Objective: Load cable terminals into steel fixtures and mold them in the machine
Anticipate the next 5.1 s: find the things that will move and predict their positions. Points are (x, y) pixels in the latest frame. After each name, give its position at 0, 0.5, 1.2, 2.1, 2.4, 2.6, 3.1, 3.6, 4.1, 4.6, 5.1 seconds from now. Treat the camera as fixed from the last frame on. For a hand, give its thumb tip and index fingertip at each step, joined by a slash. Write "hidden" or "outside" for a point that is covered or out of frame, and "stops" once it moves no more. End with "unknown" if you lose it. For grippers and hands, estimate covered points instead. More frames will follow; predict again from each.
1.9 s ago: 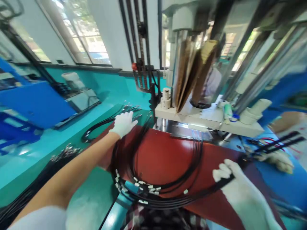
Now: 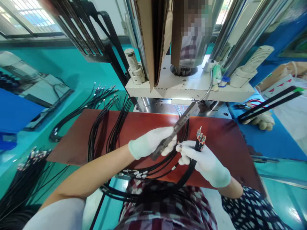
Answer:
bundle of black cables with metal terminals: (127, 197) (126, 192) (124, 188) (124, 186) (125, 186) (126, 187) (123, 184) (121, 185) (121, 186) (121, 185) (120, 190)
steel fixture bar: (175, 130) (177, 129) (180, 127) (180, 127) (179, 129) (180, 131) (179, 129) (181, 129) (179, 129) (180, 131) (178, 133)
left hand: (173, 126)/(174, 144) (179, 126)/(175, 138) (181, 131)/(175, 139) (180, 130)/(174, 141) (177, 131)/(174, 143) (179, 134)/(176, 145) (177, 130)/(175, 144) (180, 136)/(172, 142) (177, 130)/(173, 143) (179, 135)/(173, 143) (178, 134)/(173, 143)
right hand: (181, 146)/(176, 151) (173, 148)/(178, 154) (172, 151)/(176, 155) (172, 151)/(175, 155) (190, 147)/(188, 146) (187, 146)/(186, 146) (174, 147)/(176, 153) (173, 148)/(176, 152) (178, 149)/(176, 147) (174, 147)/(176, 150) (181, 152)/(185, 156)

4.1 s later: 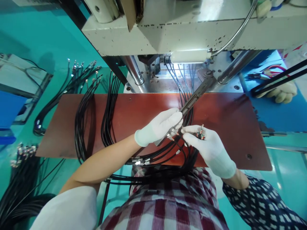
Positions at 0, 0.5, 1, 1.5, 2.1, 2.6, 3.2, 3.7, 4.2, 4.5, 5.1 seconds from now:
bundle of black cables with metal terminals: (120, 180) (120, 179) (121, 182) (121, 183) (117, 184) (120, 183) (120, 184) (120, 183) (121, 182) (121, 182) (120, 173)
steel fixture bar: (185, 109) (187, 112) (183, 115) (182, 109) (183, 114) (184, 116) (184, 118) (182, 116) (183, 115) (184, 117) (185, 122)
left hand: (183, 112)/(178, 127) (185, 117)/(177, 128) (184, 116)/(177, 127) (178, 109)/(177, 125) (183, 114)/(178, 127) (185, 119)/(175, 127) (186, 122)/(176, 127) (184, 117)/(176, 126) (183, 116)/(177, 127) (184, 118)/(178, 128) (189, 125)/(177, 130)
right hand: (183, 134)/(180, 131) (178, 131)/(181, 134) (186, 136)/(191, 140) (194, 133)/(189, 133) (212, 157)/(207, 166) (181, 127)/(183, 129) (184, 127)/(187, 128) (193, 127)/(190, 121) (196, 128)/(191, 127) (193, 123)/(189, 124) (189, 124)/(189, 131)

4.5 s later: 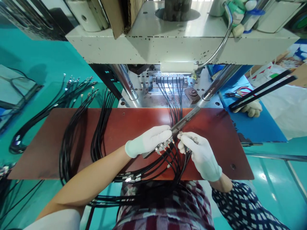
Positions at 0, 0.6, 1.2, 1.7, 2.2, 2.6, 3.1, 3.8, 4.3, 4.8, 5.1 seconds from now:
bundle of black cables with metal terminals: (109, 201) (109, 191) (68, 152) (64, 139) (71, 140) (116, 172) (111, 185) (113, 184) (111, 188) stops
steel fixture bar: (172, 132) (173, 136) (173, 136) (168, 132) (164, 128) (163, 127) stops
left hand: (172, 132)/(167, 142) (176, 139)/(167, 144) (175, 137)/(171, 145) (172, 131)/(166, 140) (167, 127)/(162, 136) (163, 124)/(160, 135) (162, 124)/(159, 134) (163, 125)/(160, 136) (164, 130)/(157, 137) (162, 127)/(158, 137) (162, 127)/(158, 136)
right hand: (180, 136)/(177, 138) (177, 138)/(178, 144) (189, 158)/(190, 160) (211, 154)/(203, 161) (186, 120)/(185, 125) (180, 120)/(175, 130) (171, 121)/(177, 130) (172, 121)/(178, 132) (171, 125)/(176, 133) (181, 119)/(180, 118) (175, 122)/(178, 129)

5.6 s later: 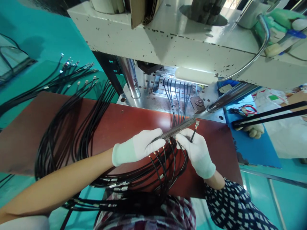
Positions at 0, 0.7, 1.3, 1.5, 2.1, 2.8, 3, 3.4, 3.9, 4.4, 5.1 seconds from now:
bundle of black cables with metal terminals: (94, 204) (86, 207) (88, 205) (89, 204) (88, 206) stops
right hand: (175, 134)/(178, 140) (184, 132)/(181, 143) (184, 133)/(184, 147) (182, 131)/(185, 147) (184, 137)/(183, 137) (183, 139)/(185, 136) (184, 136)/(185, 140) (184, 137)/(184, 139) (183, 136)/(184, 139) (180, 139)/(182, 135) (171, 143)/(175, 143)

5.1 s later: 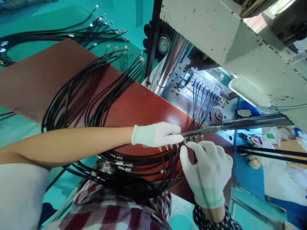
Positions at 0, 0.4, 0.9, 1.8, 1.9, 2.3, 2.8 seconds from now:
right hand: (186, 146)/(189, 147) (188, 143)/(188, 149) (181, 146)/(181, 154) (174, 148)/(175, 150) (171, 150)/(174, 150) (170, 149)/(171, 153) (164, 149)/(164, 157)

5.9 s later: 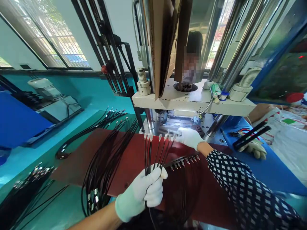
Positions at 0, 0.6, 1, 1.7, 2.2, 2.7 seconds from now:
bundle of black cables with white labels: (153, 192) (149, 197) (152, 197) (152, 200) (150, 199) (149, 199)
steel fixture bar: (169, 136) (163, 141) (165, 143) (164, 143) (166, 142) (168, 142)
left hand: (159, 169)/(164, 177) (155, 175)/(161, 180) (160, 175)/(165, 182) (160, 177)/(167, 185) stops
right hand: (174, 136)/(177, 132) (174, 144)/(175, 141) (177, 135)/(173, 133) (171, 149)/(171, 152) (173, 146)/(167, 145) (168, 149)/(171, 155)

